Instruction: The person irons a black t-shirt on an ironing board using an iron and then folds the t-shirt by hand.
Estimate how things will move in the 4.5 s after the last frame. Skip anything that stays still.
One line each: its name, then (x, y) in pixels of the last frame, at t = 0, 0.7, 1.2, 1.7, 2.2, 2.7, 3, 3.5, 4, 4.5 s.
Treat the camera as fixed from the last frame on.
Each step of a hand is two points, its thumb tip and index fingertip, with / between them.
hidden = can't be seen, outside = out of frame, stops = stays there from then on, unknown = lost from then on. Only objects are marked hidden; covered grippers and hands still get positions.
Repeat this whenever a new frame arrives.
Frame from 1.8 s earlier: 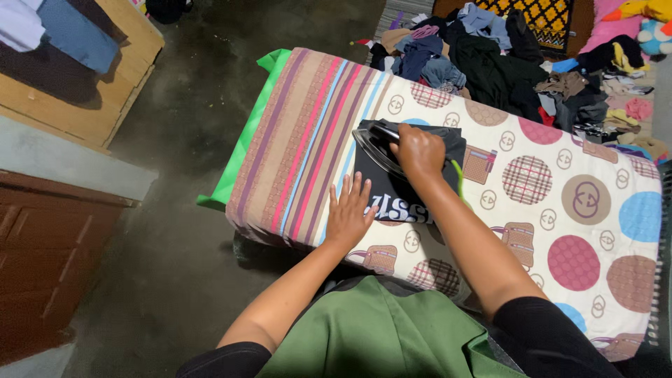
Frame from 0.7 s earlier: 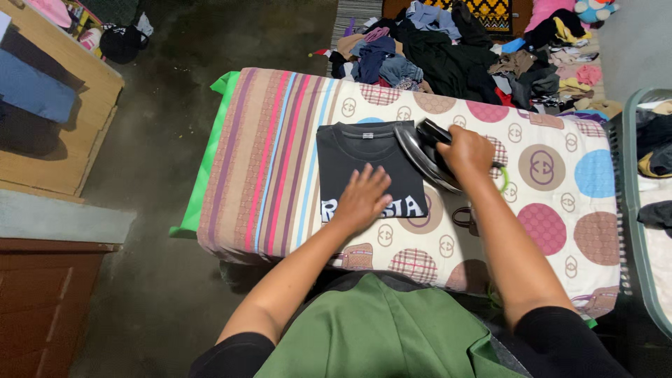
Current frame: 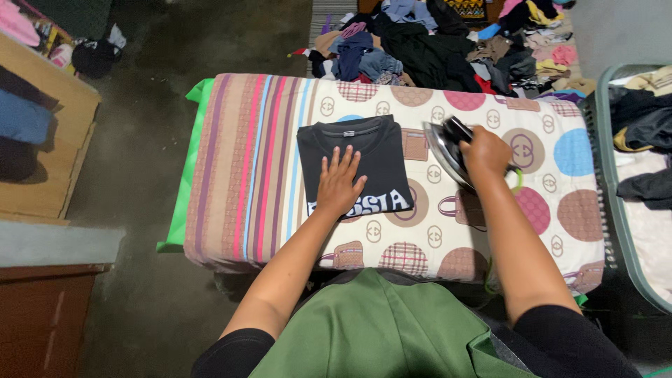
black clothes iron with green cord: (460, 153) (598, 175) (585, 183) (577, 185) (577, 185) (577, 185) (577, 185) (577, 185) hidden hidden
folded black t-shirt with white lettering: (355, 166) (355, 166) (355, 166) (355, 166) (354, 171) (350, 170) (339, 182) (296, 216) (210, 258) (106, 267)
left hand: (365, 179)/(357, 153) (365, 178)/(357, 152) (364, 178)/(357, 152) (332, 169)/(323, 150) (313, 171)/(293, 155) (321, 170)/(314, 153) (311, 181)/(302, 163) (266, 227)/(247, 209) (178, 280)/(153, 268) (68, 288)/(41, 277)
right hand: (463, 146)/(474, 139) (600, 179)/(619, 180) (580, 189)/(604, 189) (439, 181)/(441, 178) (402, 150)/(412, 155) (395, 154)/(406, 146) (384, 165)/(383, 157) (334, 185)/(331, 176) (236, 218)/(231, 210) (129, 228)/(123, 220)

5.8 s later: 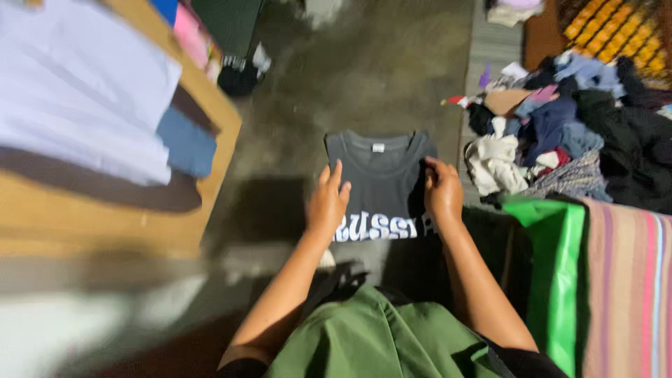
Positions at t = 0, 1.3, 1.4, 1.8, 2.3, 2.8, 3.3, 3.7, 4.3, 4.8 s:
folded black t-shirt with white lettering: (381, 187) outside outside outside outside outside outside outside outside outside
left hand: (350, 185)/(339, 162) outside outside outside outside outside outside outside outside outside
right hand: (429, 170)/(428, 159) outside outside outside outside outside outside outside outside outside

